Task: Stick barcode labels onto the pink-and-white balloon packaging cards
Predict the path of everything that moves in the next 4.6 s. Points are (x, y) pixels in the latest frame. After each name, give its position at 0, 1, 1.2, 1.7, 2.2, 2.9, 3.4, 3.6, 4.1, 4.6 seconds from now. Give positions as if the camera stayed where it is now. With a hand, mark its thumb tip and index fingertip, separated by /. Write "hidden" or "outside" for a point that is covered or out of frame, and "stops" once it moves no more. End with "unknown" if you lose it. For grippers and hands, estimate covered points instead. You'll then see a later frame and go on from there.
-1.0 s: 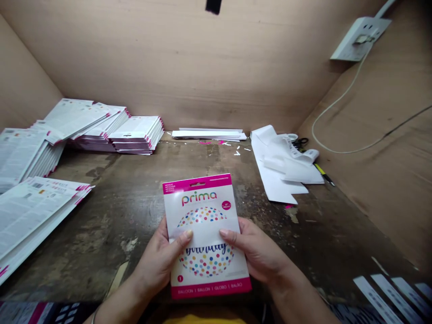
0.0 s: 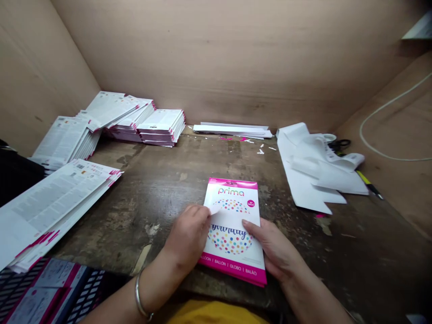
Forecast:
white barcode label: (417, 319) (417, 319) (417, 319) (417, 319) (417, 319) outside outside (413, 318) (232, 218) (230, 222)
left hand: (208, 218)/(212, 220) (214, 220)/(216, 220) (213, 221)/(215, 217) (211, 221)/(213, 219) (216, 229)/(219, 227) unknown
right hand: (239, 221)/(233, 212) (211, 248)/(214, 220) (211, 245)/(211, 222) (227, 258)/(216, 231) (226, 253)/(218, 225) outside/(424, 306) outside outside (238, 216)/(241, 226) (237, 221)/(239, 231)

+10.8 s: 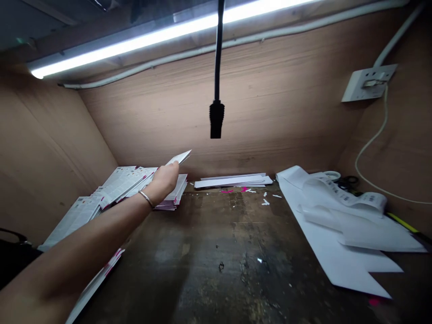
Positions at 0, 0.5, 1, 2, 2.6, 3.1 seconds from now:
bundle of pink-and-white balloon cards: (173, 166) outside outside outside outside outside
left hand: (177, 174)/(177, 166) outside outside/(188, 280) (207, 318)/(203, 302) outside outside

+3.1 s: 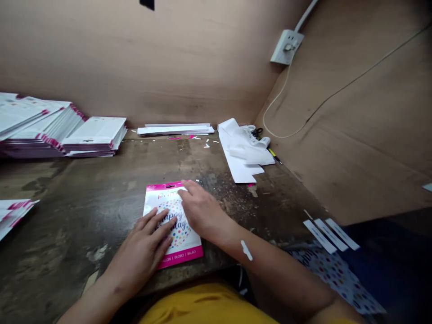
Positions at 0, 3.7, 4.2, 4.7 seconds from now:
white paper strip: hidden (201, 159) (182, 198) (196, 213)
left hand: (168, 238)/(175, 220) (180, 162)/(179, 165) (156, 197)/(164, 198) (150, 208)/(151, 214)
right hand: (185, 203)/(178, 199) (188, 190)/(184, 173) (212, 193)/(192, 178) (246, 199)/(240, 179)

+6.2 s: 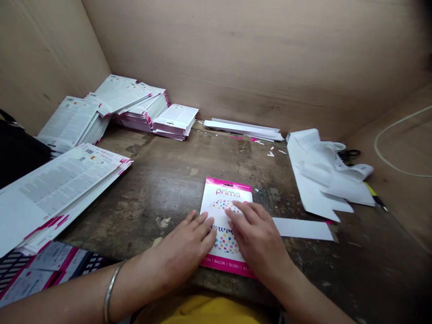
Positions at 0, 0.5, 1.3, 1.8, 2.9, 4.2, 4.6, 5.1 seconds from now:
bundle of pink-and-white balloon cards: (227, 225) (222, 222) (231, 235) (230, 239) (236, 235) (239, 224) (234, 223) (235, 222)
white paper strip: (270, 226) (277, 234) (292, 241) (290, 255) (248, 235) (245, 219) (238, 218) (238, 216)
left hand: (206, 244)/(217, 233) (210, 203)/(204, 194) (237, 226)/(237, 212) (237, 231)/(234, 214) (238, 230)/(229, 208) (230, 214)/(226, 219) (227, 210)/(227, 209) (225, 214)/(230, 209)
right hand: (233, 221)/(226, 212) (237, 234)/(227, 221) (263, 218)/(260, 217) (289, 203)/(285, 189) (272, 236)/(256, 219) (259, 220)/(249, 219) (245, 248)/(239, 221) (228, 247)/(222, 216)

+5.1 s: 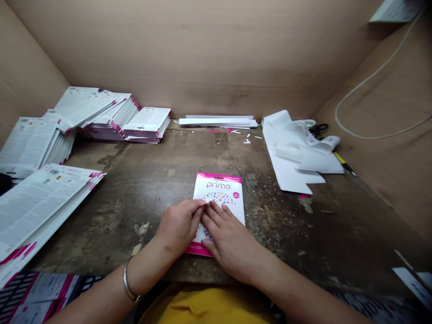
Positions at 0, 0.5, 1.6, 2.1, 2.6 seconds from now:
white barcode label: (414, 287) (414, 287) hidden outside hidden
left hand: (200, 208)/(206, 203) (203, 211)/(206, 207) (196, 236)/(209, 225) (202, 236)/(211, 220) (208, 232)/(212, 216)
right hand: (205, 240)/(198, 211) (215, 243)/(206, 215) (408, 259)/(388, 257) outside unknown

